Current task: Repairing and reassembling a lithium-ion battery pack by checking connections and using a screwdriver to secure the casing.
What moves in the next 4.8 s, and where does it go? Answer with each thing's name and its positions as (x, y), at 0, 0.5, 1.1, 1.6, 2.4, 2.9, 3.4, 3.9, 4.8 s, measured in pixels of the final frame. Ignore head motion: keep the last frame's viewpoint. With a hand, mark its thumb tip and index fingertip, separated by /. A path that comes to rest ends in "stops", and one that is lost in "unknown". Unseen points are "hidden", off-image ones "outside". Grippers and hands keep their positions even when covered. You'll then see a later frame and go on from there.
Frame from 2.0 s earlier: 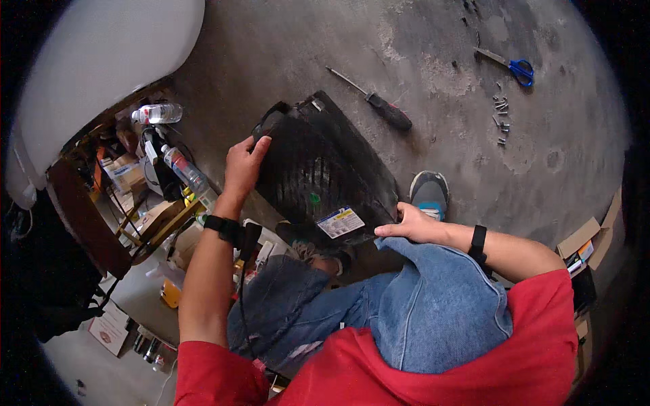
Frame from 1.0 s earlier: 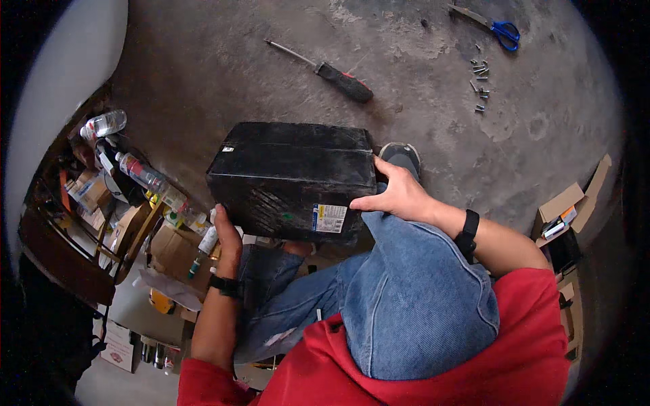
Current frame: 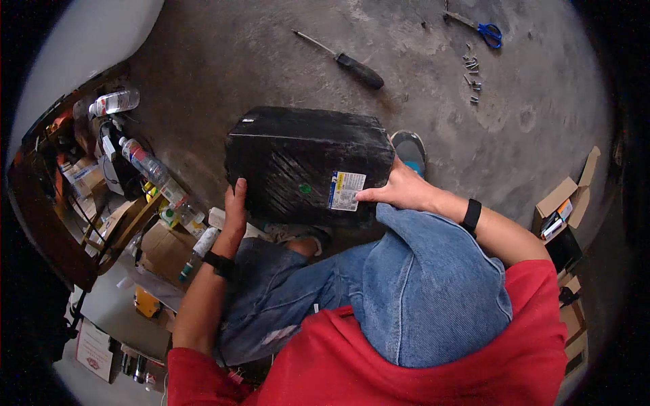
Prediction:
black battery pack case: (309, 166) (308, 166) (290, 126) (288, 117) (282, 116) (284, 123) (290, 122) stops
left hand: (239, 175)/(246, 172) (241, 175)/(240, 176) (233, 178)/(252, 164) (242, 180)/(256, 169) (237, 184)/(253, 173) (241, 180)/(261, 173) (242, 193)/(270, 176) (205, 146)/(225, 150) (217, 147)/(235, 140)
right hand: (360, 201)/(372, 139) (361, 194)/(374, 125) (302, 85)/(298, 35) (351, 122)/(372, 82) (333, 104)/(352, 53) (299, 66)/(318, 40) (283, 47)/(297, 18) (271, 31)/(294, 22) (282, 26)/(302, 22)

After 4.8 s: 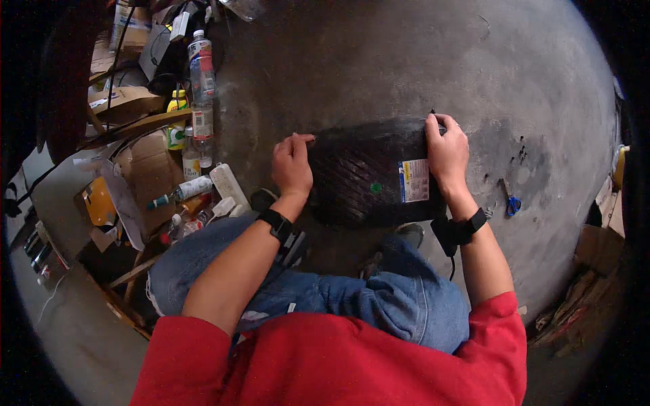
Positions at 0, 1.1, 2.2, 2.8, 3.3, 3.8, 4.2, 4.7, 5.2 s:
black battery pack case: (374, 173) (368, 152) (368, 205) (412, 207) (427, 204) stops
round black connector socket: hidden hidden hidden (435, 278) (457, 266) (458, 263) (459, 244) stops
left hand: (297, 133)/(310, 139) (296, 184)/(296, 197) (363, 249)/(342, 253) (438, 245)/(414, 253) (476, 226)/(452, 232) (479, 230)/(460, 221) (440, 229)/(446, 213) (422, 279)/(432, 262) (433, 275)/(444, 237)
right hand: (431, 115)/(436, 117) (440, 183)/(435, 170) (448, 182)/(459, 173) (445, 173)/(459, 161) (467, 196)/(480, 189) (444, 260)/(472, 248) (445, 245)/(470, 236) (450, 252)/(473, 243) (453, 252)/(474, 244)

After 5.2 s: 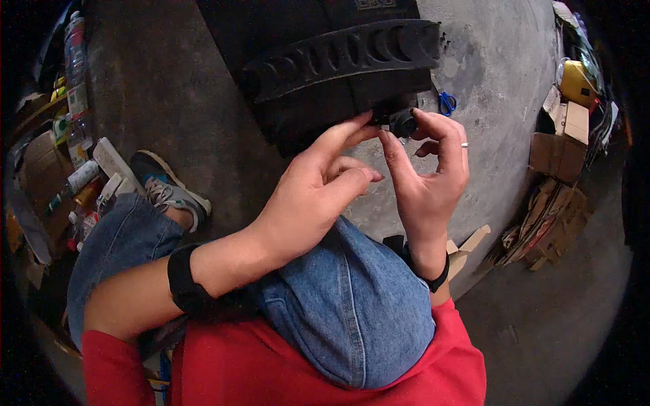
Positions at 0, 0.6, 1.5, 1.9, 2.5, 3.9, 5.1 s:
left hand: (367, 170)/(366, 114) (365, 167)/(364, 123) (358, 170)/(361, 124) (368, 166)/(369, 121) (369, 173)/(372, 126) (354, 197)/(366, 122) (336, 196)/(365, 126)
right hand: (389, 136)/(417, 113) (380, 129)/(410, 113) (374, 125)/(416, 118) (376, 129)/(414, 119) (386, 133)/(414, 110) (390, 127)/(410, 109) (404, 131)/(406, 128)

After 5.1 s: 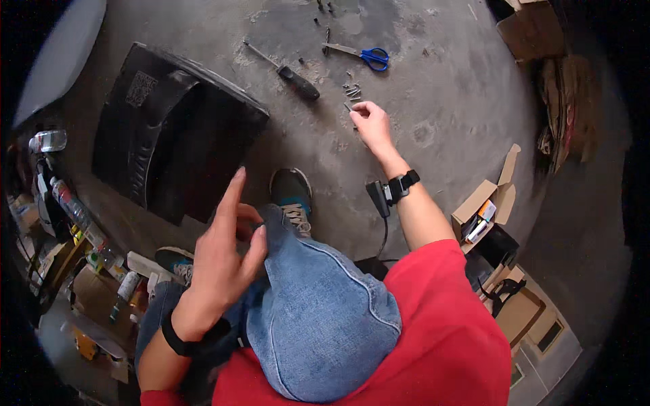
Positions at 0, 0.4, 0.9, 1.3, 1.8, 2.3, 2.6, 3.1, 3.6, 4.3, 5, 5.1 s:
screwdriver with black and red handle: (284, 72) (284, 72) (284, 72) (284, 72) (284, 72) (284, 72) (287, 75) (384, 161) (376, 148) (217, 168) stops
small silver screw: hidden hidden (349, 76) (289, 160) (270, 194) (269, 192) (265, 196) (295, 171) hidden hidden hidden hidden
left hand: (260, 232)/(237, 169) (259, 232)/(261, 196) (278, 220)/(280, 189) (267, 199)/(274, 180) (259, 197)/(269, 195) (254, 189)/(268, 188) (249, 191)/(265, 190) (278, 166)/(298, 171) (276, 206)/(274, 201) (251, 207)/(249, 197) (244, 207)/(250, 199) (244, 210)/(251, 201)
right hand: (351, 114)/(354, 109) (348, 87)/(352, 84) (350, 80)/(355, 79) (291, 163)/(295, 153) (275, 202)/(273, 187) (296, 85)/(308, 66) (293, 79)/(306, 62) (463, 223)/(474, 163) (454, 174)/(478, 138) (269, 137)/(279, 133) stops

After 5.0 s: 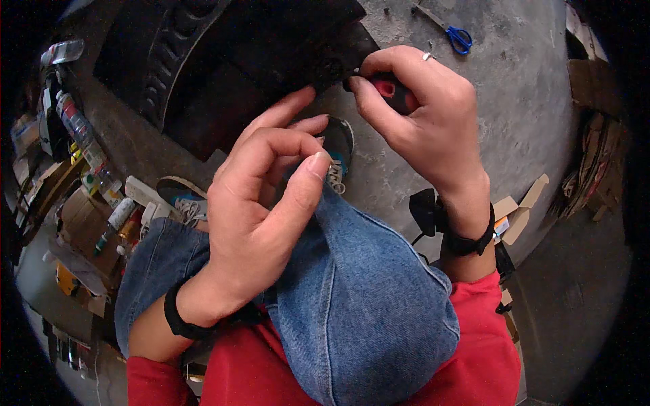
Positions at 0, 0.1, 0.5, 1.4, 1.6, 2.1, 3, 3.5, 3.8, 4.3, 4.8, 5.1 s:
screwdriver with black and red handle: (386, 89) (391, 87) (393, 88) (390, 88) (388, 88) (389, 90) (390, 130) (497, 186) (505, 195) (513, 195) stops
small silver screw: hidden hidden (345, 177) (345, 175) (342, 175) (341, 172) (340, 168) (375, 160) (376, 167) (368, 130) (368, 123) (370, 120)
left hand: (313, 157)/(321, 148) (314, 163)/(325, 152) (325, 174)/(340, 160) (328, 169)/(340, 157) (327, 168)/(339, 156) (316, 166)/(323, 151) (324, 158)/(332, 153) (359, 162)/(367, 160) (359, 157)/(381, 156) (345, 117)/(376, 118) (342, 109)/(383, 110) (342, 109)/(383, 112)
right hand: (367, 78)/(375, 75) (365, 79)/(374, 74) (363, 79)/(372, 70) (365, 77)/(369, 64) (364, 79)/(367, 69) (361, 79)/(369, 71) (415, 122)/(422, 115) (579, 206)/(569, 178) (590, 227)/(579, 194) (589, 279)/(593, 231) (580, 300)/(590, 258) (587, 301)/(597, 250)

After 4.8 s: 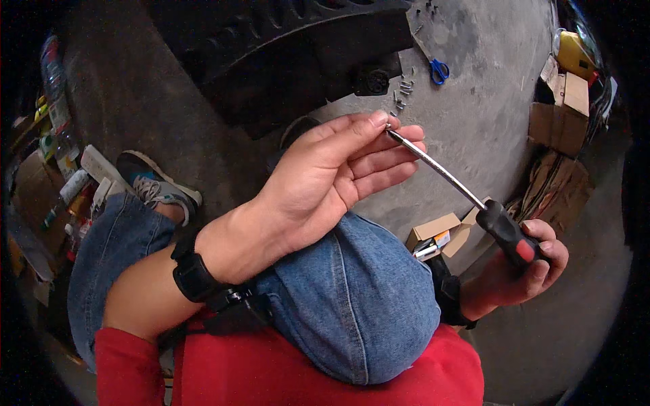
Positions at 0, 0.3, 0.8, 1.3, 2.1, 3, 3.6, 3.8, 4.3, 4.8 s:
black battery pack case: (279, 53) (279, 53) (279, 53) (279, 53) (279, 53) (292, 11) (286, 9) (284, 9) (284, 12) (275, 13)
screwdriver with black and red handle: (477, 203) (479, 202) (401, 117) (387, 101) (412, 69) stops
small silver screw: (387, 127) (389, 125) (365, 135) (374, 129) (401, 114) (377, 89) (378, 88) (381, 88) (380, 89) (374, 91)
left hand: (370, 111)/(400, 120) (369, 111)/(399, 122) (356, 124)/(366, 130) (361, 120)/(371, 124) (372, 152)/(387, 138) (347, 81)/(387, 62) (336, 70)/(384, 55) (331, 66)/(380, 53) (332, 88)/(373, 59) (311, 45)/(365, 39)
right hand: (538, 273)/(541, 245) (544, 273)/(546, 241) (425, 138)/(414, 135) (389, 120)/(399, 112) (399, 116)/(411, 111) (381, 100)/(397, 90) (380, 99)/(398, 87) (382, 101)/(400, 88) (378, 102)/(390, 83) (379, 103)/(382, 93)

